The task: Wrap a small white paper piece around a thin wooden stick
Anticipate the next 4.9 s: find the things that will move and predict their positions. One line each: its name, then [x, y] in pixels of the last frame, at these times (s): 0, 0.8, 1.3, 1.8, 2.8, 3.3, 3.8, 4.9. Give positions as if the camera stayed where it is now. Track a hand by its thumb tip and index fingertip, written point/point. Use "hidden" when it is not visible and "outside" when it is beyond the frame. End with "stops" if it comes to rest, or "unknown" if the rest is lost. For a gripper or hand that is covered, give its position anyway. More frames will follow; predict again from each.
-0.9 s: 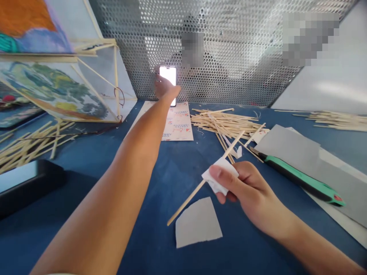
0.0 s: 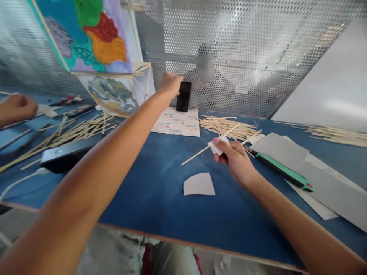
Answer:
thin wooden stick: [210, 145] [203, 166] [191, 168] [193, 168] [188, 166] [191, 165] [188, 167] hidden
small folded white paper piece: [219, 145] [190, 188] [204, 157] [203, 160] [190, 178] [203, 152] [199, 159] [231, 138]
right hand: [212, 138]/[215, 160] [187, 177]/[193, 202] [193, 162]/[204, 186] [194, 161]/[208, 186] [186, 169]/[203, 190] [190, 159]/[207, 181] [190, 160]/[207, 183] [227, 132]/[232, 152]

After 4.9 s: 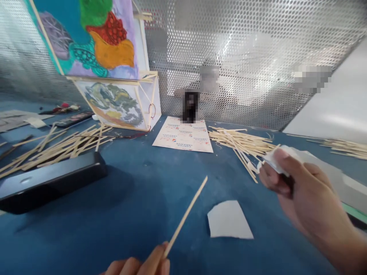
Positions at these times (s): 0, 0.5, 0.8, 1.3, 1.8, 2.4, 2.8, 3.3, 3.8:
thin wooden stick: hidden hidden hidden [174, 228] [180, 230] [179, 230] [176, 236] [174, 237] [174, 233]
small folded white paper piece: [279, 160] [257, 179] [242, 192] [214, 223] [212, 247] [192, 244] [180, 242] [182, 248] [202, 224]

